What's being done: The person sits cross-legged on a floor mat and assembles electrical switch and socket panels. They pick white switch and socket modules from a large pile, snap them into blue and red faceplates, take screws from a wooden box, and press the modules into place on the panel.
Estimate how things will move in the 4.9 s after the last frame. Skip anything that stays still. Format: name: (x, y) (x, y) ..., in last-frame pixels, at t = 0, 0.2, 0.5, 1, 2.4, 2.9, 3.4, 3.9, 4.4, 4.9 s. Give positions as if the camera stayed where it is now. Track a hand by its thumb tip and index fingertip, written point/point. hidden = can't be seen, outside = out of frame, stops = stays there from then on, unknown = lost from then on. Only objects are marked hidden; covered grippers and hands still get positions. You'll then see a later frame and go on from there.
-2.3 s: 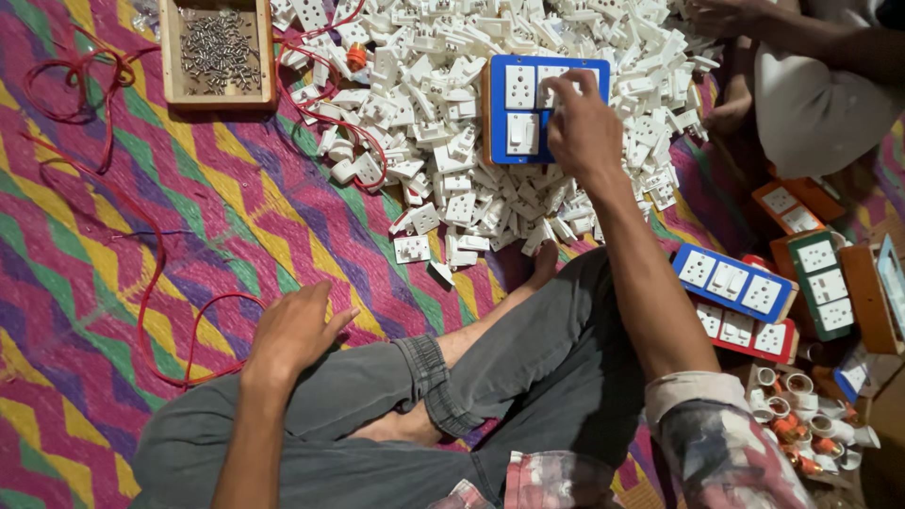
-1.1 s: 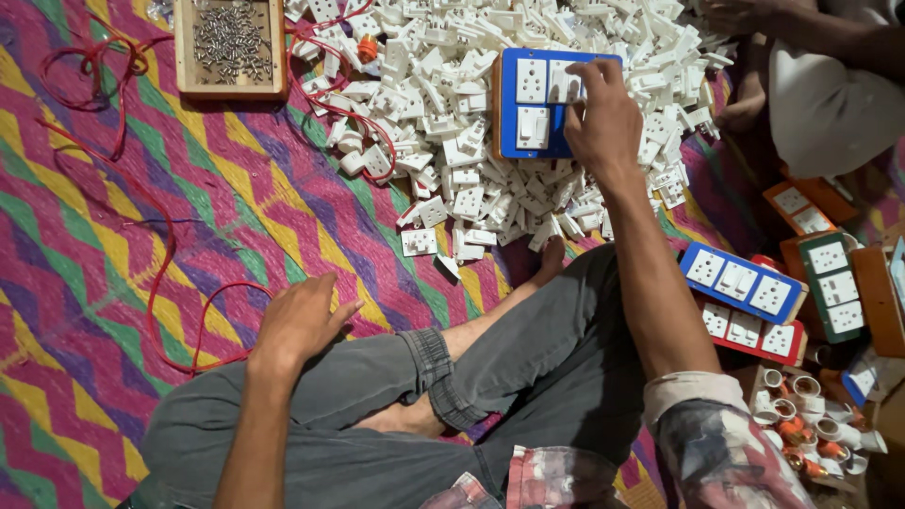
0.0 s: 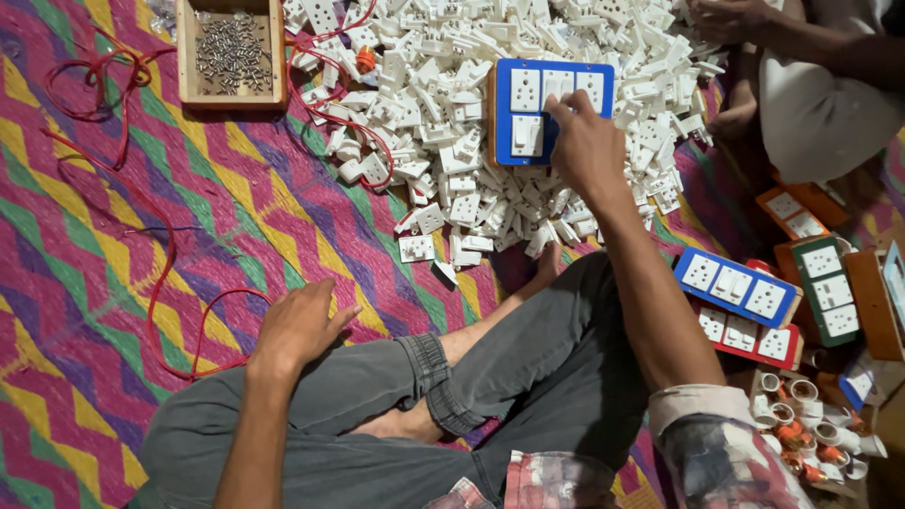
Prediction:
large blue switchboard with five white modules: (552, 112) (552, 112) (552, 112) (552, 112) (523, 213) (513, 212) (553, 78) (542, 66) stops
left hand: (357, 309)/(330, 285) (356, 307)/(328, 283) (355, 308)/(324, 296) (353, 304)/(328, 278) (341, 305)/(316, 284) (336, 301)/(313, 279) (340, 303)/(316, 283) stops
right hand: (572, 130)/(549, 99) (570, 134)/(550, 101) (570, 133)/(555, 84) (555, 135)/(547, 78) (517, 193)/(528, 153) (504, 173)/(529, 163) (583, 80)/(563, 96) (620, 76)/(613, 56) (553, 149)/(546, 115) (543, 139)/(544, 113)

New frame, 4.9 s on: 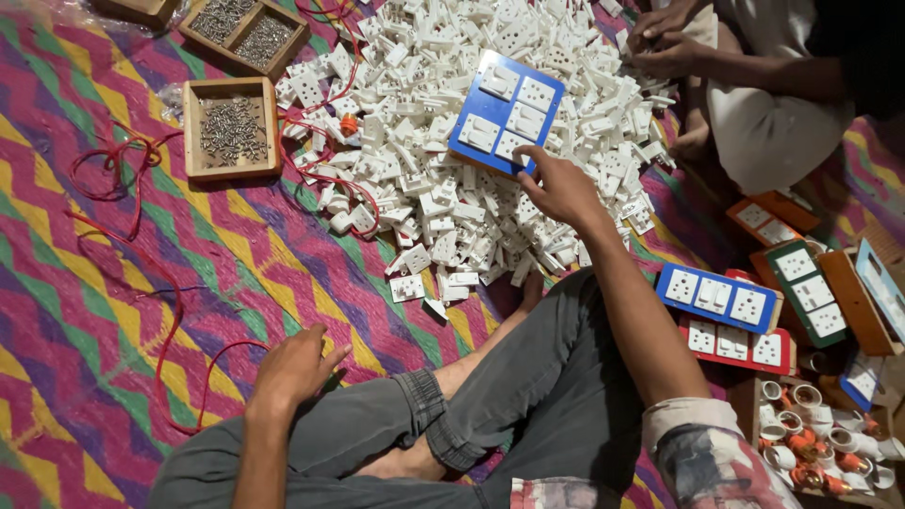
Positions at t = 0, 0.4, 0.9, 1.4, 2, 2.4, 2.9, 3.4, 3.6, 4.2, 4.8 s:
right hand: (520, 177)/(518, 154) (517, 177)/(519, 154) (515, 178)/(516, 157) (514, 178)/(516, 157) (500, 169)/(515, 124) (503, 166)/(524, 114) (505, 162)/(522, 112) (501, 161)/(518, 113) (497, 161)/(515, 114) (496, 158)/(525, 107) (495, 159)/(525, 107)

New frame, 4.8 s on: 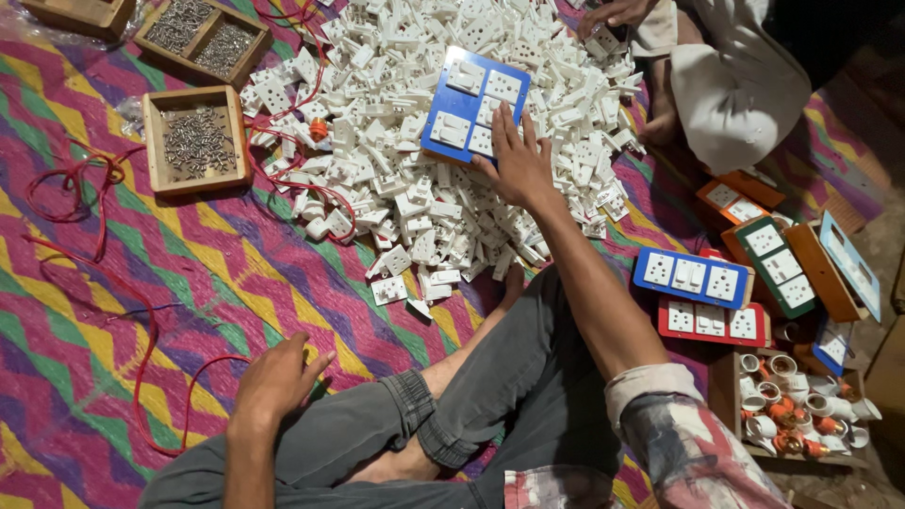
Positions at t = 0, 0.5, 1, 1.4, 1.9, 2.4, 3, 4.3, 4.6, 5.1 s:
left hand: (330, 355)/(303, 342) (342, 356)/(311, 345) (345, 346)/(309, 321) (354, 339)/(316, 296) (352, 299)/(329, 281) (409, 307)/(404, 304) (525, 330)/(494, 312) (463, 303)/(464, 291) (451, 313)/(433, 296) (425, 315)/(402, 283)
right hand: (470, 156)/(496, 102) (429, 232)/(423, 176) (433, 309)/(418, 276) (426, 298)/(407, 266) (397, 325)/(368, 299) (397, 264)/(388, 254) (281, 230)/(292, 221) (278, 238)/(292, 233) (359, 242)/(357, 246) (607, 278)/outside

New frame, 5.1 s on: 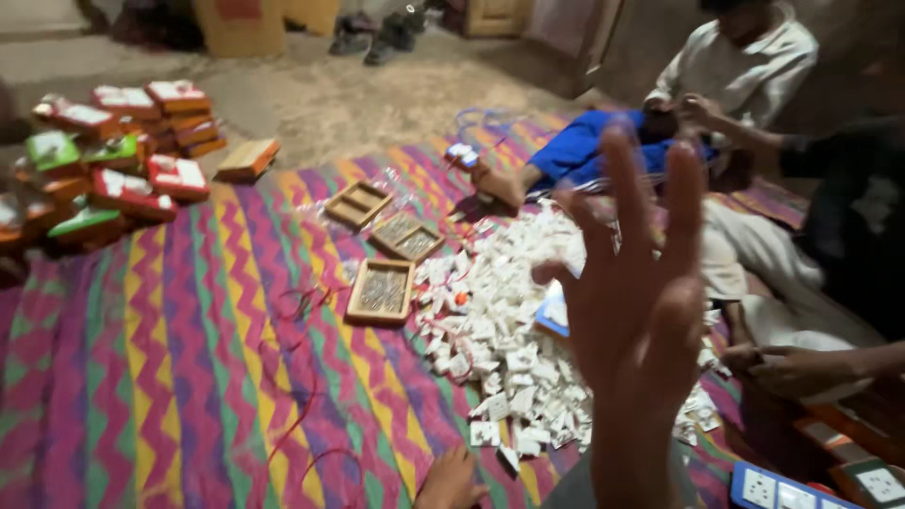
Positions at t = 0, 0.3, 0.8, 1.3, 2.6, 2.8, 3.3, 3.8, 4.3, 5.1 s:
left hand: (498, 491)/(482, 450) (498, 491)/(484, 450) (511, 491)/(504, 465) (548, 507)/(525, 468) (519, 497)/(500, 427) (516, 502)/(497, 434) outside/(495, 441) outside/(492, 449) outside/(489, 448) outside/(488, 442)
right hand: (672, 306)/(665, 186) (502, 331)/(450, 325) (343, 498)/(344, 501) (405, 452)/(420, 424) (555, 378)/(508, 365) (588, 406)/(569, 393) outside outside stops

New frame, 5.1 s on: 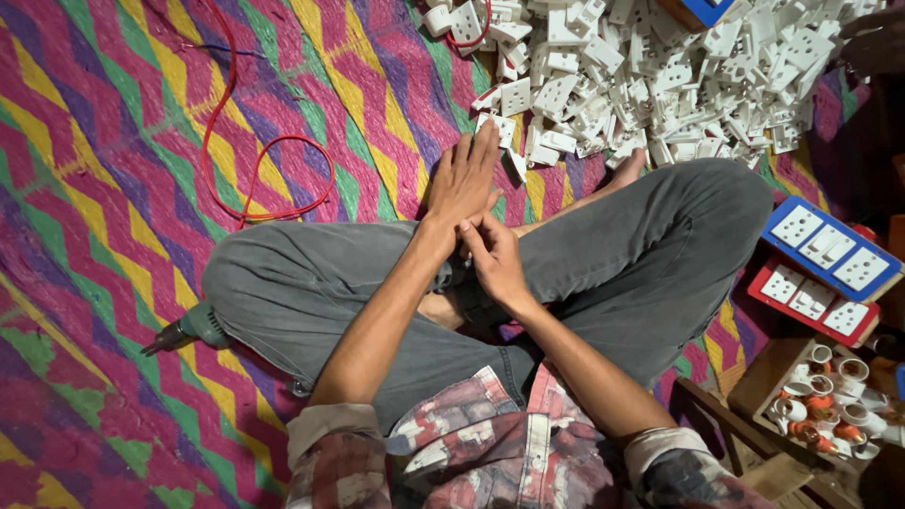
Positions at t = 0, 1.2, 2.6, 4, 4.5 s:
white square socket module: (496, 130) (494, 142) (488, 168) (466, 197) hidden
left hand: (497, 192)/(492, 125) (481, 165)/(485, 148) (484, 173)/(490, 141) (479, 220)/(477, 187) (445, 159)/(425, 145)
right hand: (464, 224)/(461, 234) (462, 224)/(460, 234) (478, 211)/(472, 226) (488, 199)/(484, 202) (555, 127)/(541, 102)

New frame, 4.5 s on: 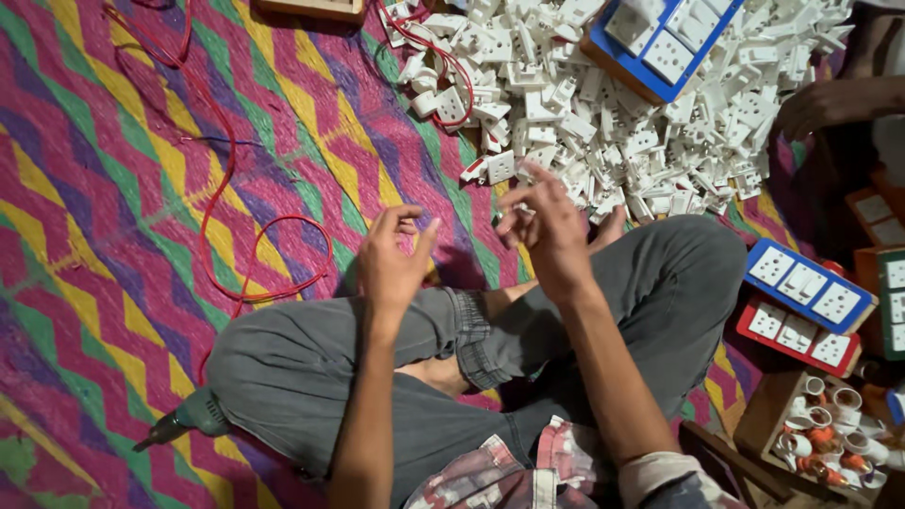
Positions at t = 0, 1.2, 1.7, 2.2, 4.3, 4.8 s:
left hand: (436, 222)/(417, 211) (481, 289)/(473, 239) (478, 283)/(468, 237) (500, 281)/(489, 239) unknown
right hand: (540, 190)/(523, 166) (507, 299)/(503, 269) (501, 291)/(497, 260) (504, 282)/(497, 251) (443, 279)/(450, 254) (453, 278)/(456, 252)

